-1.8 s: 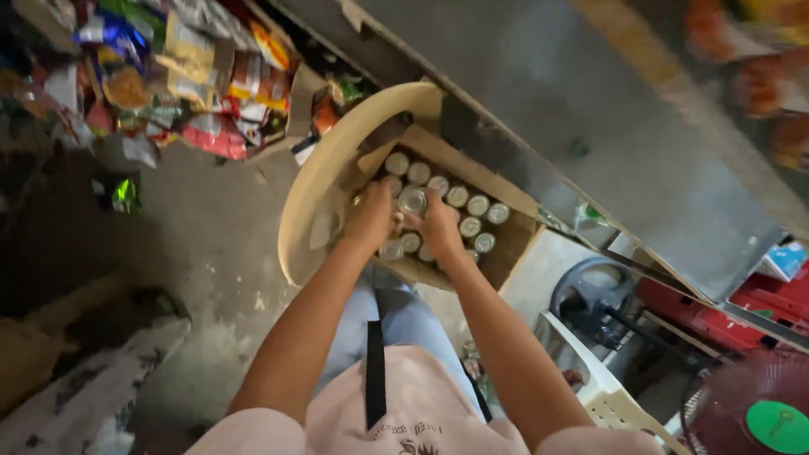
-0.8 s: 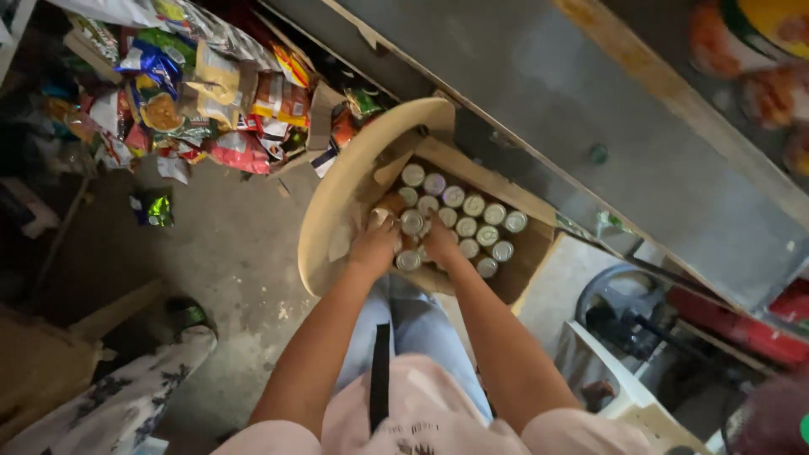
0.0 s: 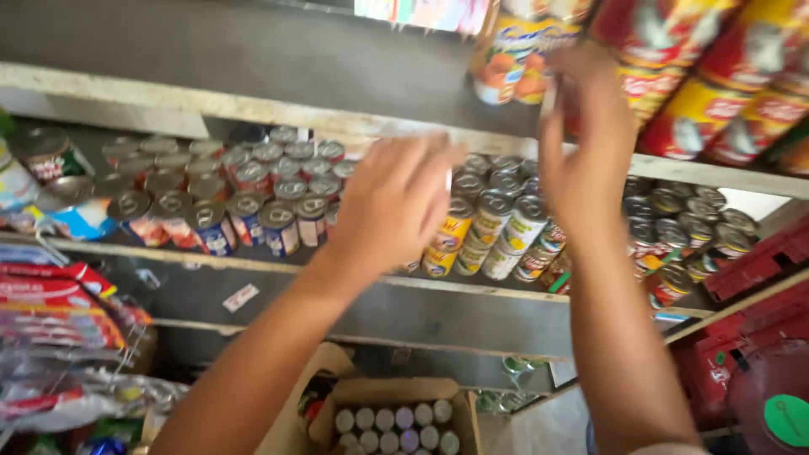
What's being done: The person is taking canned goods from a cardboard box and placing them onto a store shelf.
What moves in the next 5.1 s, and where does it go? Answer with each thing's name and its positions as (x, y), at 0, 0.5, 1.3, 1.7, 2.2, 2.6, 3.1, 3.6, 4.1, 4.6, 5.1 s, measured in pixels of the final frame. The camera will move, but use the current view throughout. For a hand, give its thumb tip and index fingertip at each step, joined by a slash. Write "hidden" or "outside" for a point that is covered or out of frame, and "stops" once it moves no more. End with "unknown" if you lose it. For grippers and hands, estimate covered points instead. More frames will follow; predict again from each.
orange Argentina can: hidden outside (478, 277) (385, 400) (379, 430) (381, 432) (376, 430) (373, 442) stops
orange Argentina can: (503, 63) (503, 63) hidden hidden hidden hidden hidden hidden hidden (508, 75) (534, 107)
left hand: (444, 189)/(459, 151) (517, 69)/(521, 8) (459, 308)/(437, 248) (369, 412)/(368, 382) (352, 447)/(352, 429) (351, 443)/(352, 420) (345, 420)/(343, 406) (341, 432)/(341, 415) (395, 341)/(397, 318) (494, 114)/(501, 55) (514, 147)/(525, 77)
right hand: (554, 109)/(552, 64) outside (449, 314)/(474, 248) (376, 408)/(376, 379) (378, 437)/(370, 404) (381, 437)/(375, 412) (375, 436)/(373, 409) (375, 432)/(370, 401) (426, 335)/(409, 307) (540, 81)/(544, 13) (531, 155)/(545, 119)

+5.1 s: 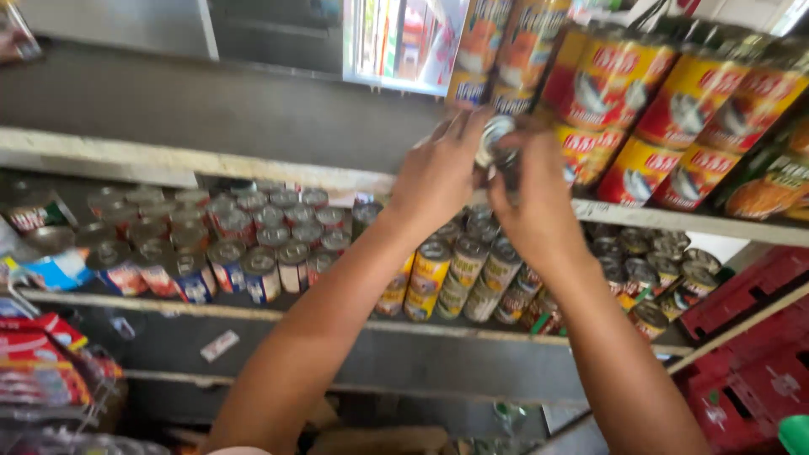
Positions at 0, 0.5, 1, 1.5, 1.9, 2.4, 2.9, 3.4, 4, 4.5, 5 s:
orange Argentina can: (498, 142) (414, 344) (312, 445) (304, 451) outside hidden hidden hidden hidden hidden outside
orange Argentina can: (528, 44) (528, 44) (528, 44) (528, 44) (528, 44) (528, 44) (528, 44) (521, 49) (490, 208) (351, 388) (307, 418)
left hand: (481, 177)/(486, 113) (397, 361)/(385, 308) outside outside outside outside/(326, 450) (458, 197)/(467, 168) (494, 130)/(486, 88) (477, 236)/(450, 183) (355, 416)/(346, 379) outside/(297, 451)
right hand: (495, 182)/(505, 148) (384, 363)/(397, 308) outside/(309, 425) outside/(293, 430) outside/(303, 437) (363, 437)/(354, 432) (520, 130)/(526, 85) (509, 37)/(530, 11) (470, 231)/(518, 199) (354, 413)/(359, 370) (324, 430)/(315, 409)

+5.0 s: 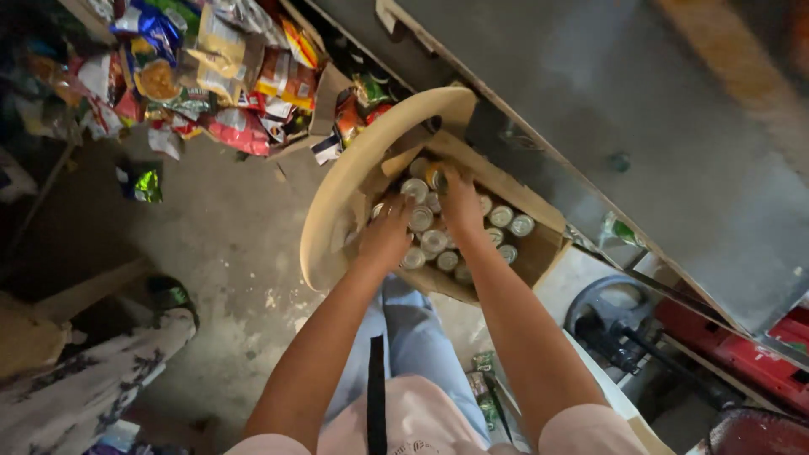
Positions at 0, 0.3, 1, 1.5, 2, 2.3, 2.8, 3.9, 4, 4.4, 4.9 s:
orange Argentina can: (437, 178) (420, 161) hidden hidden hidden hidden (436, 165) stops
orange Argentina can: hidden hidden hidden hidden hidden hidden (594, 354) (441, 260) stops
left hand: (407, 236)/(410, 199) (403, 229)/(409, 197) outside unknown
right hand: (445, 195)/(447, 166) (433, 181)/(427, 143) (740, 360)/outside unknown

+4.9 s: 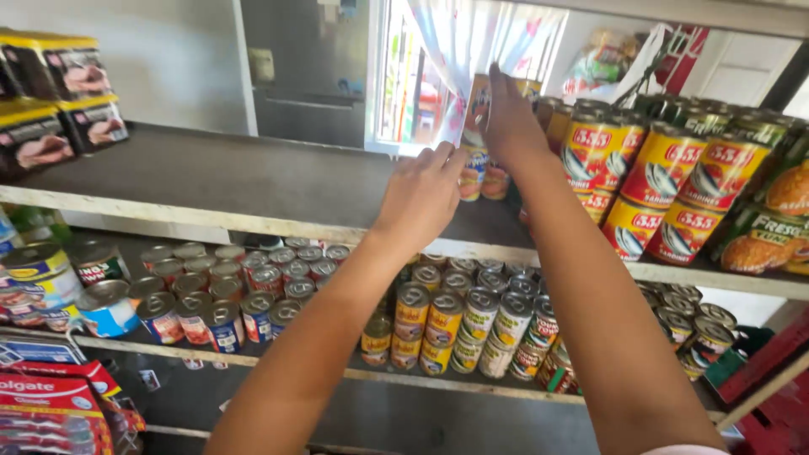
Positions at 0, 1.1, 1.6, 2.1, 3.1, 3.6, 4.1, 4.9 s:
orange Argentina can: (482, 109) (424, 394) outside outside hidden hidden outside outside
orange Argentina can: (471, 174) hidden hidden hidden (450, 182) (464, 183) (468, 250) outside
left hand: (456, 185)/(462, 159) (430, 444)/(416, 374) outside outside (431, 185)/(434, 154) (458, 196)/(454, 159) (475, 268)/(463, 224) outside
right hand: (486, 117)/(498, 64) (421, 431)/(426, 370) outside outside (474, 161)/(469, 139) (462, 182)/(475, 173) (475, 258)/(489, 235) outside

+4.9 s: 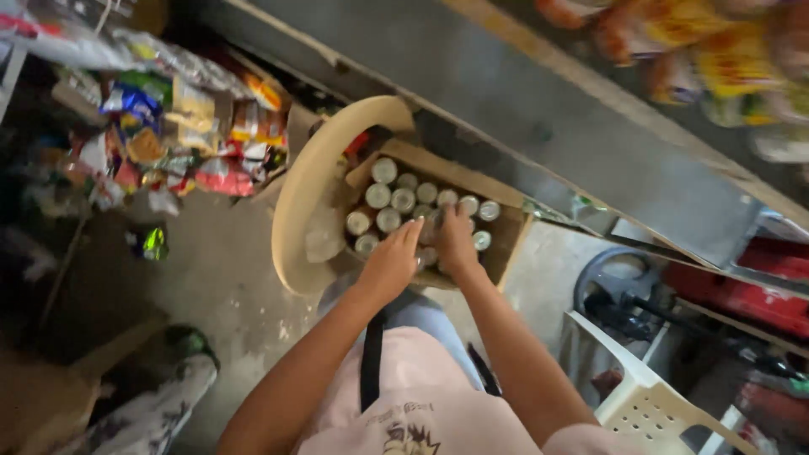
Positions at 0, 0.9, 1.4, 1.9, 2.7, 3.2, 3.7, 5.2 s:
orange Argentina can: hidden hidden hidden hidden hidden (783, 450) (473, 255) hidden
left hand: (415, 258)/(418, 216) (409, 254)/(416, 228) outside unknown
right hand: (431, 233)/(444, 200) (448, 212)/(446, 200) (793, 343)/outside unknown

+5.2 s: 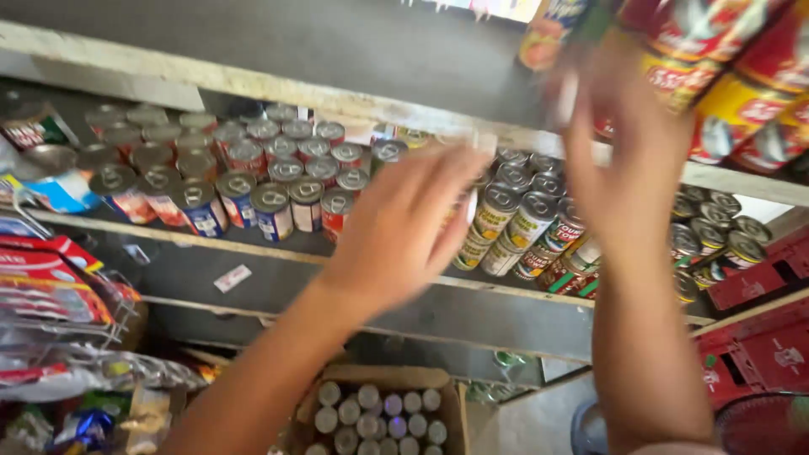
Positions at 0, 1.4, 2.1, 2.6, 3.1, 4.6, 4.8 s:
orange Argentina can: (546, 35) (487, 296) (395, 384) (384, 367) hidden hidden hidden
green can: hidden hidden hidden hidden hidden (699, 281) (496, 355)
left hand: (462, 206)/(482, 150) (501, 338)/(480, 266) outside/(345, 423) outside/(309, 449) (376, 411)/(378, 379) (598, 291)/(637, 264) (484, 377)/(492, 322)

